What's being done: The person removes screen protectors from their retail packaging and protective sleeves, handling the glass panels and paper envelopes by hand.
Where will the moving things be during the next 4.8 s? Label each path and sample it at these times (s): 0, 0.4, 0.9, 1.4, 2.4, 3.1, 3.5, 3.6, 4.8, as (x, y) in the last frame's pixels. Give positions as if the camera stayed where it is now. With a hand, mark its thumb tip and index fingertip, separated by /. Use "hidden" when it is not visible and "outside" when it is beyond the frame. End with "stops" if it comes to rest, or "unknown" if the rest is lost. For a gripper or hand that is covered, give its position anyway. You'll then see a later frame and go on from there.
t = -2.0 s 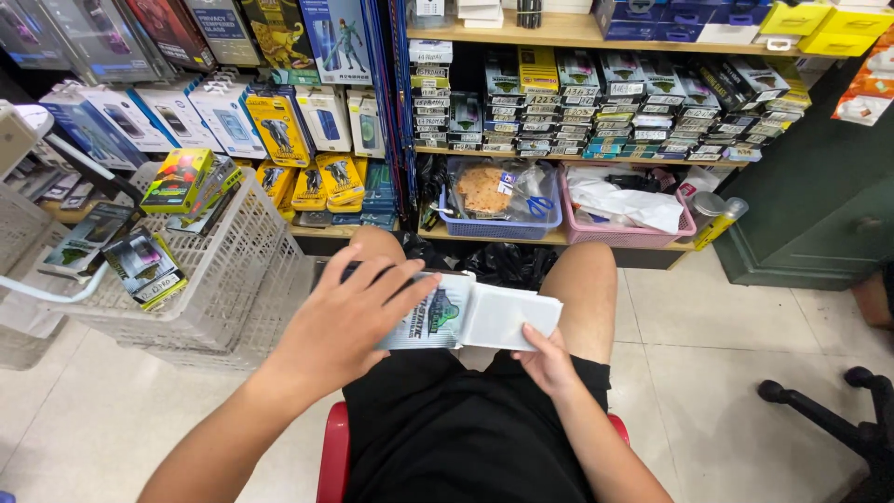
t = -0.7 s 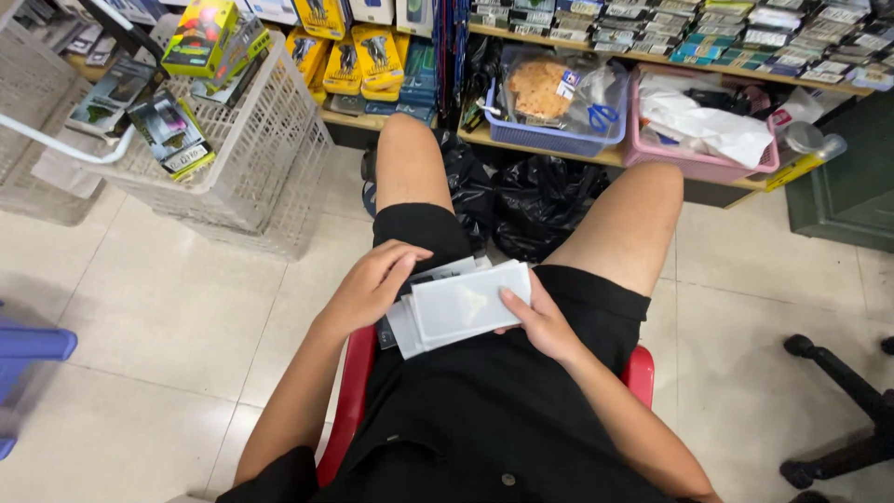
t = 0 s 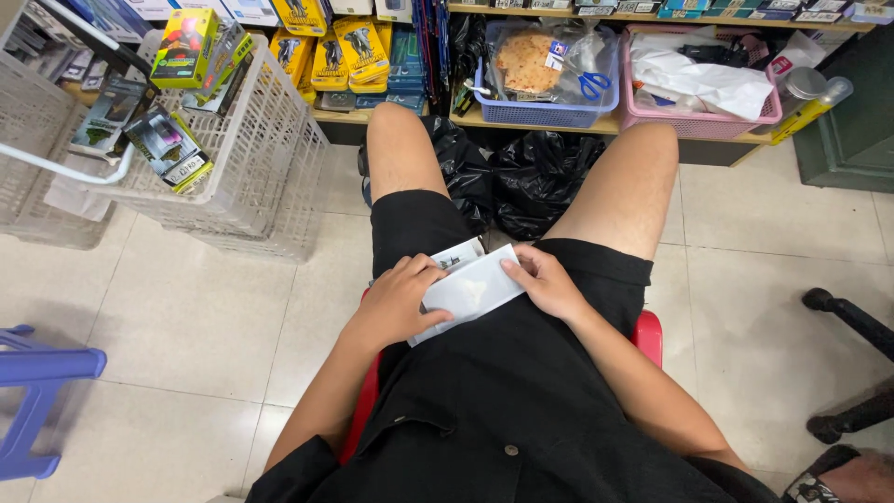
stack of white-sleeved screen protectors: (465, 295) (438, 347) stops
white paper sleeve: (471, 288) (472, 281) (505, 283) (511, 296) (534, 308) (426, 187) (417, 187) (415, 184) (492, 219)
black Super Glass screen protector: hidden (472, 281) (505, 283) (511, 296) (543, 305) (467, 234) (466, 228) (467, 225) (522, 268)
left hand: (452, 313)/(443, 277) (456, 320)/(443, 273) (521, 325)/(552, 299) (526, 342)/(546, 272) (535, 315)/(572, 271) (417, 200)/(526, 199) (406, 191)/(516, 182) (409, 194)/(508, 193) (483, 223)/(548, 266)
right hand: (504, 264)/(496, 261) (510, 265)/(503, 257) (539, 262)/(544, 257) (544, 306)/(549, 294) (595, 296)/(600, 284) (498, 329)/(496, 274) (446, 362)/(430, 318) (452, 364)/(432, 314) (574, 279)/(513, 214)

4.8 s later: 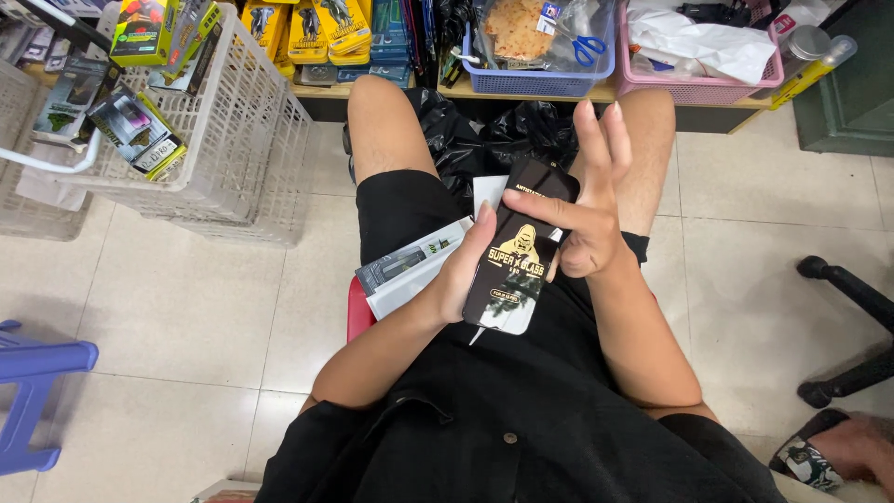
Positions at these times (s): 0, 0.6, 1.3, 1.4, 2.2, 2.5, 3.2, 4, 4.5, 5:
screen protector retail box: (413, 261) (413, 261) (413, 261) (413, 261) hidden hidden hidden (452, 252) (444, 226) (458, 228)
white paper sleeve: (487, 196) (517, 235) (502, 240) (502, 240) (486, 222) (488, 228) (473, 224) (534, 272) (532, 246) (563, 211)
black Super Glass screen protector: (520, 247) (533, 271) (689, 207) (686, 207) (549, 201) (523, 211) (473, 224) (534, 272) (532, 246) (563, 211)
left hand: (478, 201)/(547, 245) (513, 242)/(549, 259) (501, 241)/(498, 215) (505, 246)/(500, 216) (492, 224)/(488, 203) (490, 225)/(488, 200) (494, 226)/(492, 201) (462, 254)/(459, 237) (448, 215)/(437, 194) (441, 230)/(447, 213)
right hand: (574, 259)/(509, 191) (557, 251)/(561, 197) (731, 199)/(792, 170) (733, 205)/(795, 179) (580, 206)/(635, 184) (560, 208)/(583, 193) (510, 233)/(515, 213) (521, 210)/(512, 222) (533, 187)/(531, 205) (657, 202)/(660, 183)

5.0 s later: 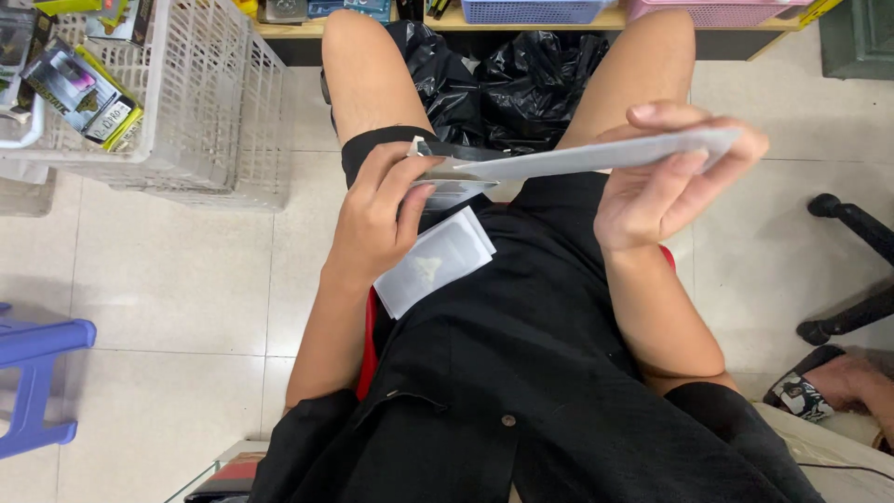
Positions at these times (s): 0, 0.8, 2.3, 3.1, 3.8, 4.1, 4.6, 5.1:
screen protector retail box: (447, 179) (460, 188) (398, 198) (395, 198) (378, 215) stops
white paper sleeve: (573, 158) (539, 167) hidden hidden hidden hidden hidden hidden
black Super Glass screen protector: (573, 158) (539, 167) hidden hidden hidden hidden hidden hidden
white paper sleeve: hidden hidden (437, 251) (471, 237) (496, 259) (527, 287) (504, 296) (515, 276)
black Super Glass screen protector: hidden hidden (437, 251) (471, 237) (500, 257) (527, 287) (504, 296) (515, 276)
left hand: (427, 181)/(433, 161) (451, 201)/(431, 179) (423, 155)/(418, 139) (434, 176)/(428, 142) (461, 323)/(521, 217) (492, 340)/(553, 241) (482, 350)/(529, 256) (493, 346)/(539, 242)
right hand: (692, 147)/(697, 121) (614, 171)/(613, 150) (488, 222)/(500, 214) (522, 208)/(535, 204) (523, 243)/(555, 233) (604, 314)/(594, 280) (563, 292)/(577, 271) (564, 265)/(599, 257)

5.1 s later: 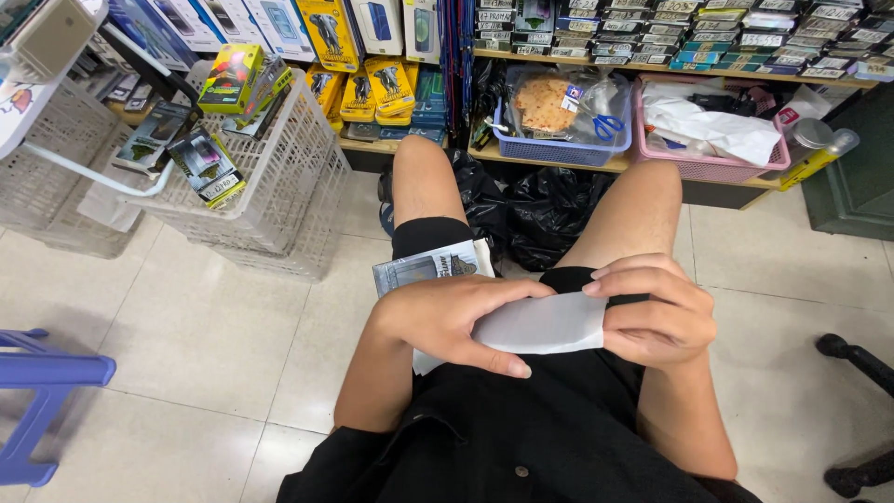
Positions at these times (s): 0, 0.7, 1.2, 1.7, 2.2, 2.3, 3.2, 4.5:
white paper sleeve: (539, 324) (533, 331) (492, 237) (551, 272) (435, 178) (441, 166) (470, 193) (544, 285)
black Super Glass screen protector: (539, 324) (533, 331) (638, 284) (563, 315) (474, 242) (477, 232) (519, 243) (575, 301)
left hand: (519, 378)/(558, 301) (520, 383)/(551, 307) (473, 258)/(499, 227) (530, 316)/(576, 276) (434, 209)/(508, 210) (435, 205)/(507, 204) (475, 220)/(526, 222) (549, 276)/(560, 253)
right hand: (578, 319)/(605, 312) (572, 328)/(586, 315) (710, 304)/(728, 295) (590, 284)/(597, 275) (495, 380)/(483, 307) (474, 398)/(451, 329) (534, 358)/(486, 288) (590, 284)/(593, 250)

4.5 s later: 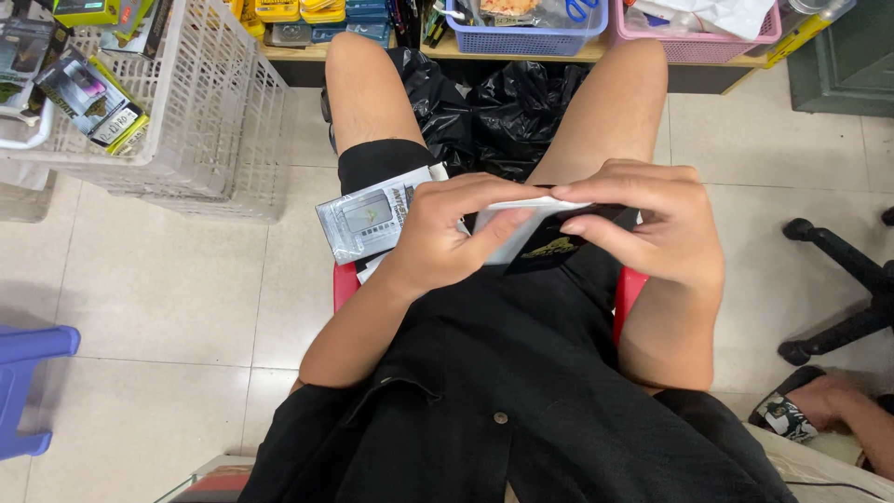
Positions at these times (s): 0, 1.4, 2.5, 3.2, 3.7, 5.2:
white paper sleeve: (520, 224) (486, 202) (484, 200) (491, 186) (560, 136) (516, 144)
black Super Glass screen protector: (556, 240) (575, 173) (526, 176) (491, 186) (560, 136) (516, 144)
left hand: (525, 214)/(539, 183) (497, 183)/(497, 164) (502, 196)/(498, 178) (498, 191)/(496, 173) (438, 232)/(430, 189) (430, 227)/(428, 144)
right hand: (574, 215)/(578, 174) (619, 156)/(688, 150) (552, 188)/(561, 166) (514, 205)/(515, 159) (590, 143)/(606, 138) (558, 145)/(572, 137)

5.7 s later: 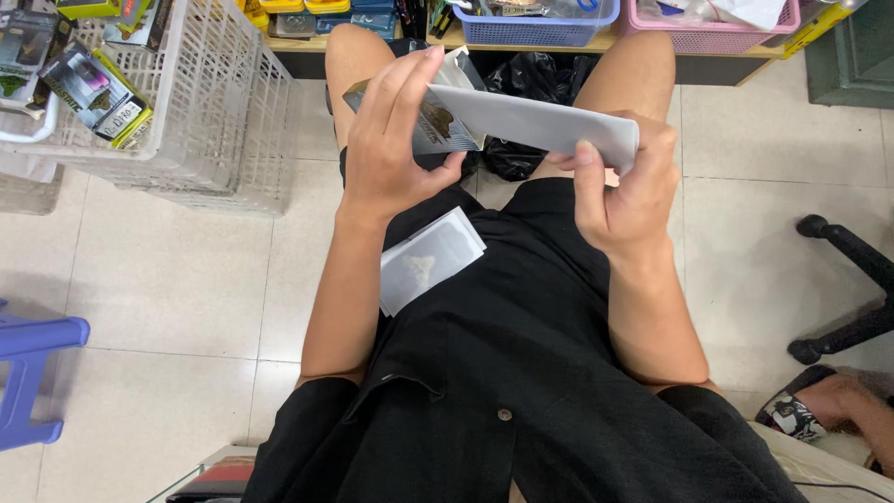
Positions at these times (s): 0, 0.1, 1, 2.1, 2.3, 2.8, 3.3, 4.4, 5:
screen protector retail box: (426, 112) (425, 110) (391, 156) (397, 175) (386, 189) stops
white paper sleeve: hidden hidden (422, 263) (505, 217) (505, 223) (504, 240) (518, 223) (489, 174) (517, 221)
black Super Glass screen protector: hidden hidden (422, 263) (505, 217) (505, 223) (504, 240) (524, 223) (647, 222) (563, 223)
left hand: (455, 145)/(437, 56) (454, 142)/(430, 56) (426, 184)/(420, 82) (444, 213)/(426, 117) (451, 191)/(428, 104) (515, 289)/(546, 242) (520, 264)/(548, 215) (487, 202)/(520, 177) (521, 260)/(569, 221)
right hand: (591, 138)/(618, 128) (597, 139)/(626, 132) (450, 255)/(444, 190) (540, 182)/(554, 164) (549, 190)/(568, 171) (542, 215)/(561, 204) (548, 223)/(555, 207) (779, 223)/(788, 198) (606, 163)/(605, 170)

